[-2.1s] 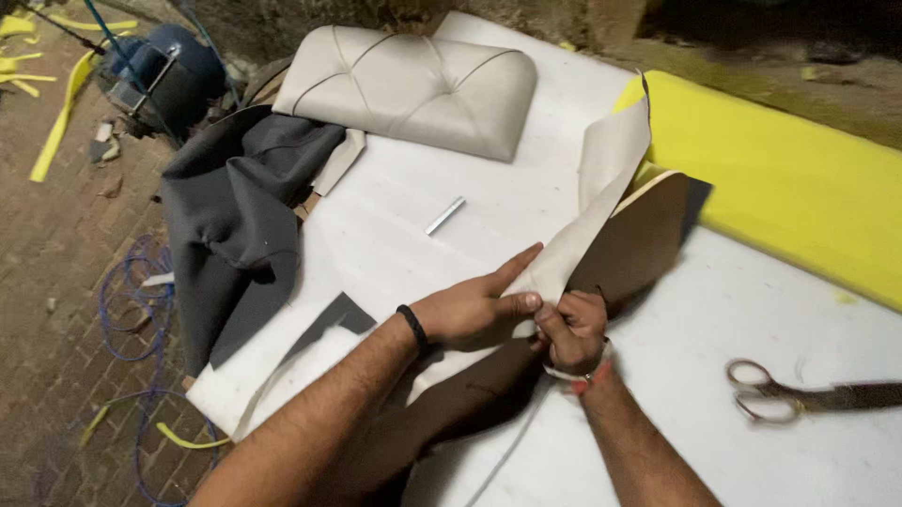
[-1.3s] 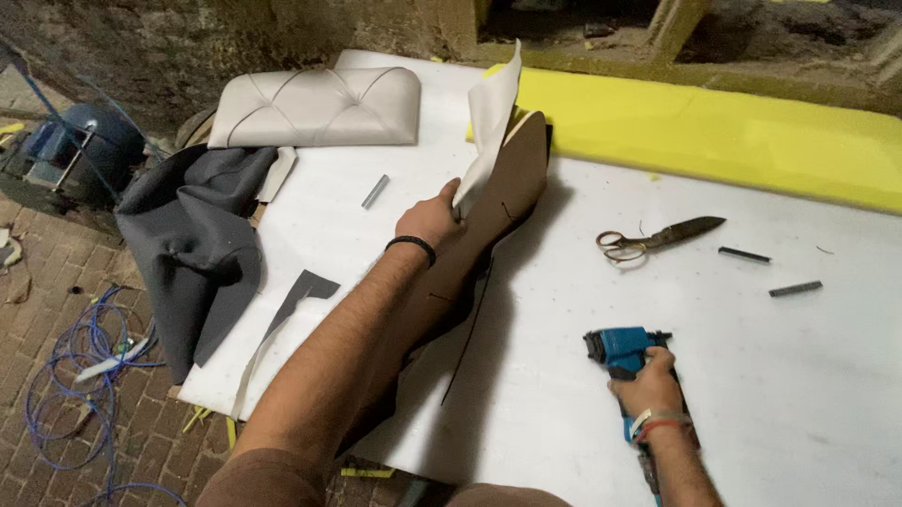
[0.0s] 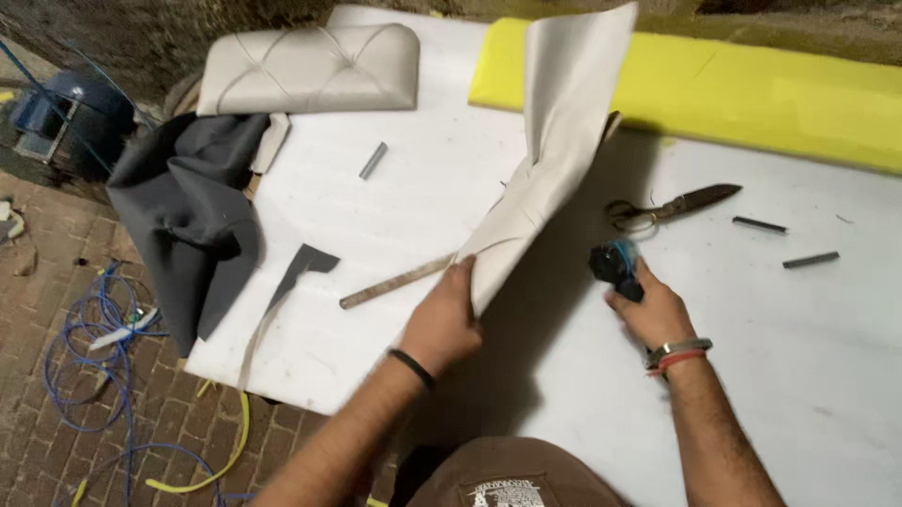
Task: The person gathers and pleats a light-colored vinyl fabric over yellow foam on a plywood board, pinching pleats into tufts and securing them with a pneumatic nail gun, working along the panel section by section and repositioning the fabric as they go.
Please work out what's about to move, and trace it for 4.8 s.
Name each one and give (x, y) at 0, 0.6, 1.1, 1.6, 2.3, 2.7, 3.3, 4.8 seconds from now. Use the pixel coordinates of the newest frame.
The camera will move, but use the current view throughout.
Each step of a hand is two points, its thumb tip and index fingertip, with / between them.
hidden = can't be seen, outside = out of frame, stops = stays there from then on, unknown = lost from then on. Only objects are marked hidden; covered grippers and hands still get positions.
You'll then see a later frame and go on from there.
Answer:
long tufted beige vinyl panel: (500, 253) (381, 311) (371, 330) (360, 318) (370, 330) (360, 337) (358, 345) (353, 342)
blue pneumatic nail gun: (617, 270) (637, 334) stops
left hand: (476, 329)/(465, 249) (398, 353)/(422, 306) (504, 302)/(488, 297) (491, 280)/(487, 288) (423, 337)/(422, 333) (425, 341)/(426, 338) (413, 343)/(413, 339) (400, 299)/(397, 302)
right hand: (605, 296)/(637, 263) (554, 280)/(553, 271) (501, 267)/(491, 263) (494, 270)/(493, 266) (433, 344)/(438, 332) (443, 341)/(450, 341) (466, 368)/(476, 358) outside

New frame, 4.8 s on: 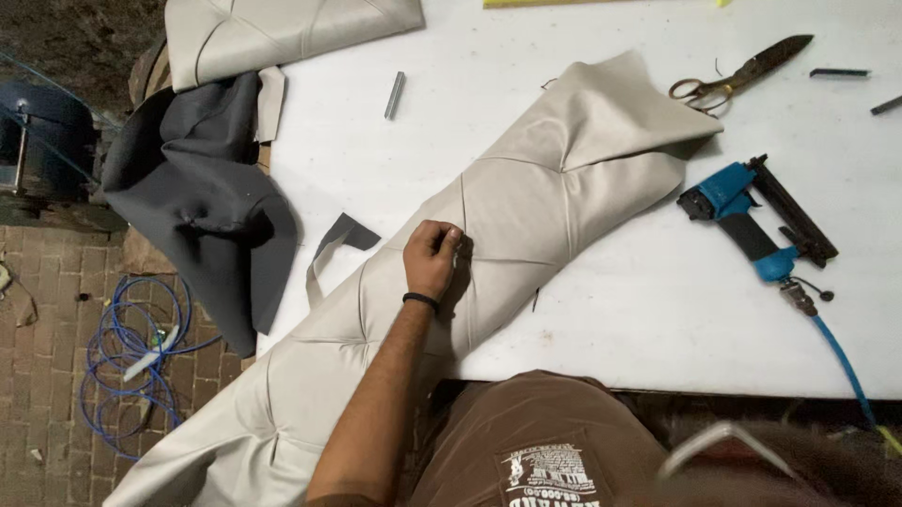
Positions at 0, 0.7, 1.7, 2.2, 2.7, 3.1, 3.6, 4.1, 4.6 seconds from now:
long tufted beige vinyl panel: (416, 289) (421, 283) (418, 280) (424, 240) (419, 243) (428, 253) (432, 261) (433, 260) (412, 245)
left hand: (454, 232)/(452, 236) (471, 239)/(468, 235) (471, 272)/(446, 235) (392, 402)/(337, 372) (381, 324)/(378, 317) (385, 313)/(387, 312) (391, 319)/(388, 318) (359, 319)/(360, 318) (378, 361)/(377, 362)
right hand: (698, 498)/(660, 493) (619, 374)/(543, 310) (484, 206)/(499, 153) (461, 170)/(472, 115) (426, 320)/(423, 302) (415, 317)/(426, 312) (462, 328)/(467, 317) (455, 318)/(459, 310) (378, 315)/(371, 308)

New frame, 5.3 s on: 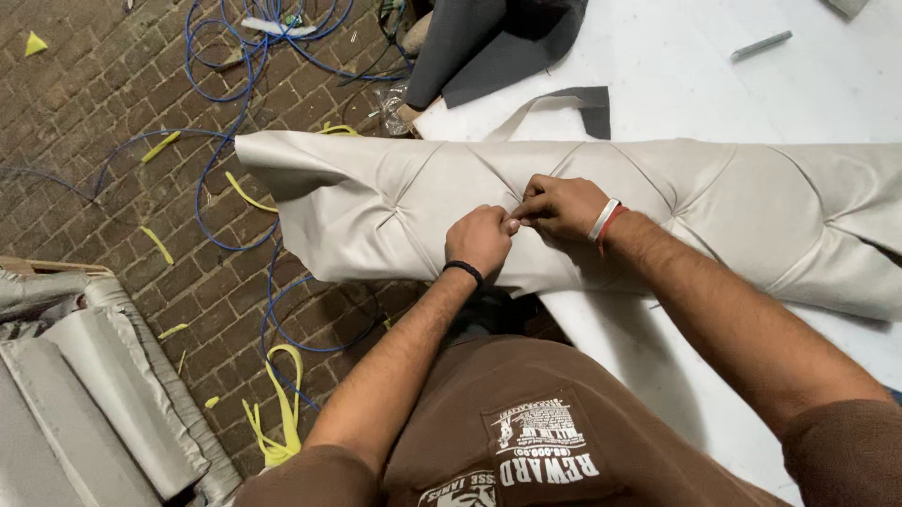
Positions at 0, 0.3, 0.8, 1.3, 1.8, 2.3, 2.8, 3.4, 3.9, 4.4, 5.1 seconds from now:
left hand: (516, 220)/(504, 226) (512, 221)/(503, 226) (504, 203)/(504, 191) (511, 204)/(512, 200) (510, 209)/(513, 202) (511, 217)/(509, 210) (543, 212)/(525, 206) (535, 186)/(528, 180) (532, 214)/(539, 201) (502, 194)/(506, 188) (510, 210)/(515, 202)
right hand: (524, 228)/(519, 220) (520, 216)/(515, 212) (531, 198)/(534, 194) (523, 213)/(528, 212) (520, 218)/(527, 220) (551, 210)/(556, 207) (560, 188)/(549, 184) (547, 169)/(548, 159) (560, 175)/(559, 171) (548, 199)/(543, 195) (523, 213)/(529, 212)

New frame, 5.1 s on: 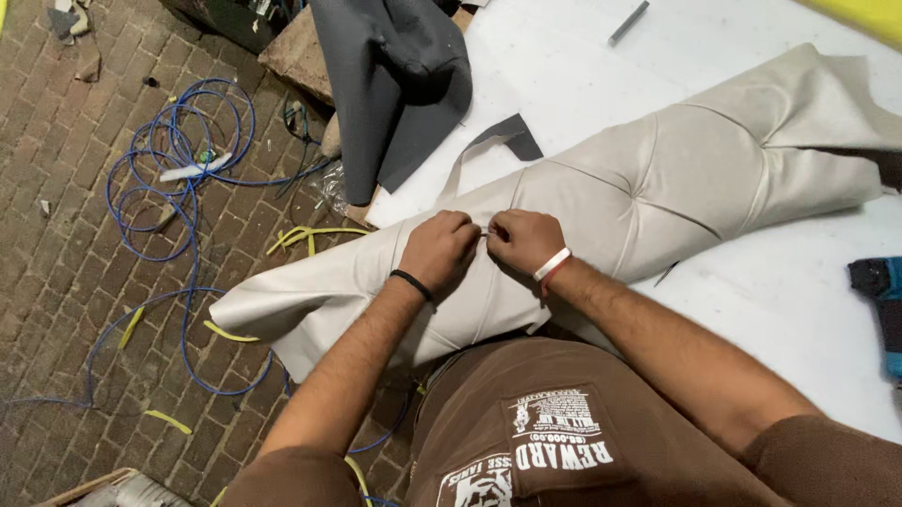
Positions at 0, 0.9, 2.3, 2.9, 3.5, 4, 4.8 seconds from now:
left hand: (476, 242)/(476, 233) (504, 236)/(483, 236) (526, 268)/(505, 216) (401, 265)/(387, 249) (437, 226)/(440, 201) (445, 219)/(442, 215) (480, 245)/(479, 243)
right hand: (488, 237)/(494, 233) (514, 240)/(511, 233) (500, 233)/(494, 195) (494, 220)/(500, 166) (448, 227)/(456, 203) (456, 228)/(460, 223) (500, 253)/(501, 248)

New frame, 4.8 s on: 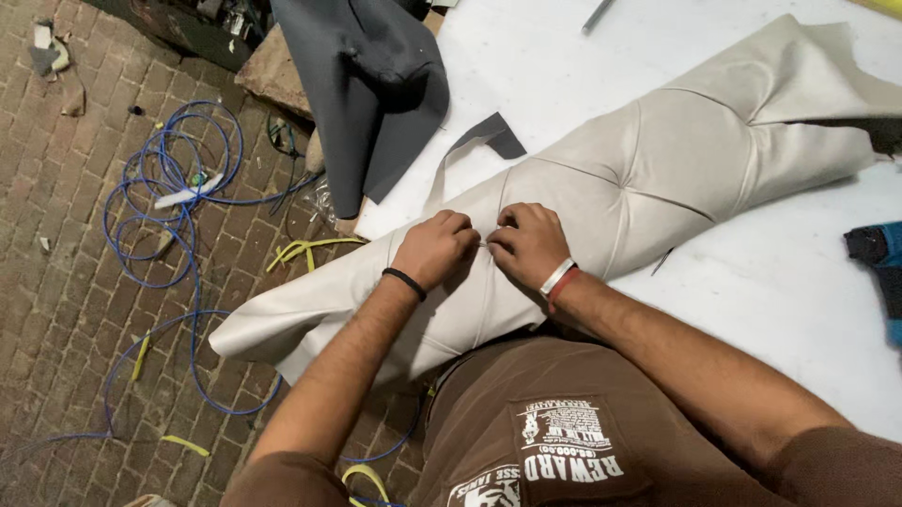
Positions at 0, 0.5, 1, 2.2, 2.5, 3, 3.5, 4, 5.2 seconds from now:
long tufted beige vinyl panel: (571, 211) (569, 215) (552, 229) (548, 246) (578, 245) (582, 251) (588, 233) (565, 227) (562, 233)
left hand: (471, 244)/(470, 241) (471, 248)/(470, 242) (565, 263)/(573, 230) (663, 161)/(654, 125) (751, 128)/(728, 95) (697, 73)/(703, 62) (697, 154)/(702, 150) (698, 189)/(707, 176) (728, 276)/(757, 214)
right hand: (492, 250)/(493, 244) (483, 247)/(485, 242) (605, 265)/(626, 230) (734, 203)/(731, 205) (707, 215)/(709, 225) (733, 228)/(726, 221) (736, 221)/(737, 211) (710, 212)/(711, 195) (766, 224)/(767, 219)

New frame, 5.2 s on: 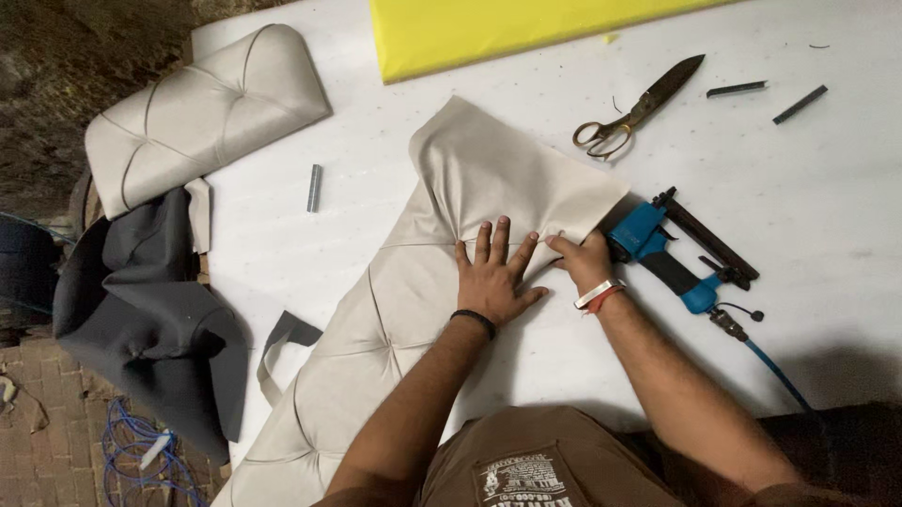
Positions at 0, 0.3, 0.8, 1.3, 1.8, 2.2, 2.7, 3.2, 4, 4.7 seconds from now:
long tufted beige vinyl panel: (395, 345) (393, 340) (394, 342) (371, 356) (363, 348) (398, 307) (351, 274) (369, 264) (392, 275) (383, 280)
blue pneumatic nail gun: (669, 251) (669, 251) (669, 251) (669, 251) (669, 251) (669, 251) (669, 251) (669, 251) (666, 233) (490, 150)
left hand: (547, 294)/(534, 233) (551, 280)/(533, 224) (525, 298)/(517, 240) (417, 429)/(397, 365) (371, 431)/(366, 376) outside/(309, 421) (370, 138)/(378, 146) (403, 134)/(400, 110) (426, 124)/(411, 77) (418, 135)/(410, 94)
right hand: (548, 234)/(552, 225) (554, 232)/(553, 221) (540, 231)/(555, 219) (536, 217)/(549, 217) (528, 211)/(545, 218) (500, 153)/(490, 147) (404, 122)/(402, 142) (425, 137)/(421, 152) (616, 269)/(672, 221) (489, 179)/(500, 175)

